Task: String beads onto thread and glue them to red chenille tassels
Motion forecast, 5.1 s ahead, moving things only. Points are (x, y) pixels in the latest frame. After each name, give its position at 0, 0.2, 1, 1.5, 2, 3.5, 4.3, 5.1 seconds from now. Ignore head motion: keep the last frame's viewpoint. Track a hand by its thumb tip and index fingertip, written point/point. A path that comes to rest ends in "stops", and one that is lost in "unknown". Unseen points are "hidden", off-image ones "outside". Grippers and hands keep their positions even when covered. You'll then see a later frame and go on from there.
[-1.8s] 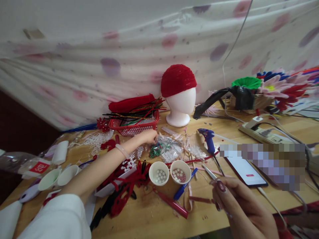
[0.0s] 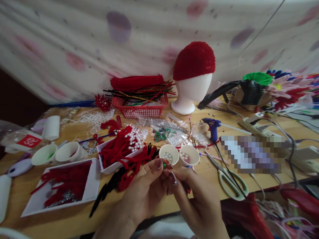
red tassel with beaded thread: (187, 189) (187, 189) (188, 188) (188, 188) (189, 189) (197, 191) (196, 193) (215, 205)
left hand: (166, 161)/(167, 162) (165, 161)/(163, 159) (168, 166)/(165, 164) (166, 169)/(168, 170) (168, 172)/(170, 173) (174, 165)/(171, 168) (170, 165)/(172, 174) (188, 163)/(190, 174)
right hand: (172, 179)/(164, 180) (171, 179)/(165, 181) (171, 178)/(167, 185) (171, 179)/(165, 184) (172, 179)/(163, 178) (181, 176)/(170, 175) (178, 179)/(167, 184) (193, 183)/(188, 183)

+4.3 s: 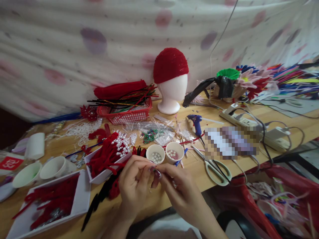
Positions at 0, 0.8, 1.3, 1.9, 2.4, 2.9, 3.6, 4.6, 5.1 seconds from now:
red tassel with beaded thread: (174, 183) (187, 190) hidden hidden (214, 165) (212, 164) (211, 163) (187, 171) (171, 177)
left hand: (150, 163)/(154, 171) (163, 158)/(164, 167) (167, 170)/(170, 183) (152, 140)/(158, 146) (188, 130)/(188, 128) (187, 134)/(187, 130) (188, 133)/(189, 129) (151, 152)/(156, 154) (152, 149)/(155, 149)
right hand: (158, 174)/(149, 180) (171, 175)/(166, 175) (171, 184)/(172, 191) (196, 165)/(192, 173) (235, 145)/(231, 149) (232, 141)/(232, 148) (233, 142)/(231, 147) (158, 167)/(149, 166) (158, 163)/(152, 165)

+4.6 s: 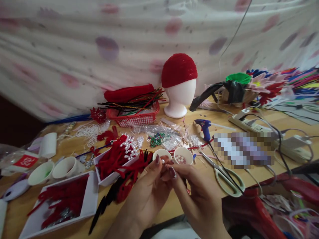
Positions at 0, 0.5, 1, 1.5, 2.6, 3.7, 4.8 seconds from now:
red tassel with beaded thread: (200, 180) (184, 185) (187, 188) (188, 185) (191, 189) (186, 196) (181, 219)
white pearl bead: (163, 161) (162, 157) (165, 160) (165, 162) (166, 171) (168, 175) (156, 179)
left hand: (164, 158)/(168, 160) (164, 155)/(166, 154) (168, 162)/(167, 158) (166, 162)/(166, 159) (166, 169)/(164, 175) (163, 151)/(153, 144) (141, 164)/(133, 161)
right hand: (170, 174)/(161, 172) (169, 169)/(163, 171) (172, 172)/(166, 174) (171, 172)/(164, 168) (174, 177)/(163, 175) (169, 179)/(164, 179) (156, 198)/(152, 179)

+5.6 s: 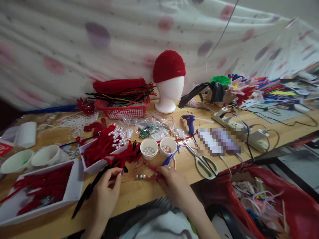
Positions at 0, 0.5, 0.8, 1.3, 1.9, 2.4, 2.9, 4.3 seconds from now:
red tassel in plastic sleeve: (153, 169) (153, 169) (153, 169) (153, 169) (153, 169) (153, 166) (154, 165) (137, 184)
left hand: (120, 173)/(121, 172) (120, 172)/(122, 169) (120, 172)/(124, 168) (119, 172)/(122, 168) (131, 168)/(133, 171) (128, 166)/(131, 168) stops
right hand: (160, 178)/(155, 174) (175, 171)/(170, 169) (180, 167)/(177, 167) (177, 164)/(174, 165) (159, 168)/(157, 171) (160, 166)/(160, 172) (158, 166)/(158, 170) (144, 188)/(143, 185)

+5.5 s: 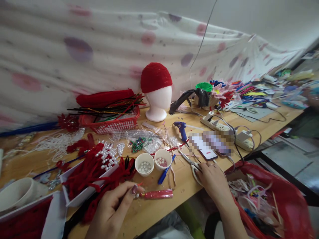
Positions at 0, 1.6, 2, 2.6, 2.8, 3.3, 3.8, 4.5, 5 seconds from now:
red tassel in plastic sleeve: hidden (131, 231) (125, 231) (123, 218) (125, 215) (134, 215) hidden hidden hidden
scissors with pale green handles: (194, 166) hidden hidden (194, 178) (193, 164) stops
left hand: (136, 185)/(140, 190) (135, 180)/(137, 195) (144, 183)/(146, 192) (132, 176)/(132, 180) (130, 177)/(130, 179) (147, 178)/(143, 186) (147, 198)/(144, 209) (150, 202)/(149, 214) unknown

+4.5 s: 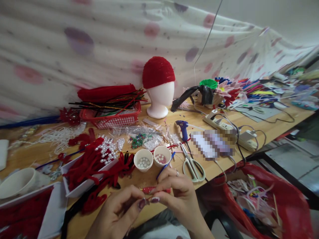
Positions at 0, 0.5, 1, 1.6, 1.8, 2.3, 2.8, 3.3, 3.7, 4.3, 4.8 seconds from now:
red tassel in plastic sleeve: hidden hidden outside outside (136, 238) hidden hidden hidden hidden hidden outside
blue hot glue gun: (182, 127) (182, 127) (182, 127) (182, 127) (182, 127) (182, 127) (182, 127) (183, 127) (201, 120) (258, 122) (185, 216)
right hand: (151, 197)/(149, 195) (143, 228)/(142, 220) (139, 223)/(140, 219) (123, 237)/(126, 235) (127, 219)/(130, 223) (140, 199)/(141, 206) (150, 190)/(155, 206) (180, 128)/(182, 129) (195, 123)/(194, 125) (242, 125)/(239, 128) (175, 227)/(178, 218)

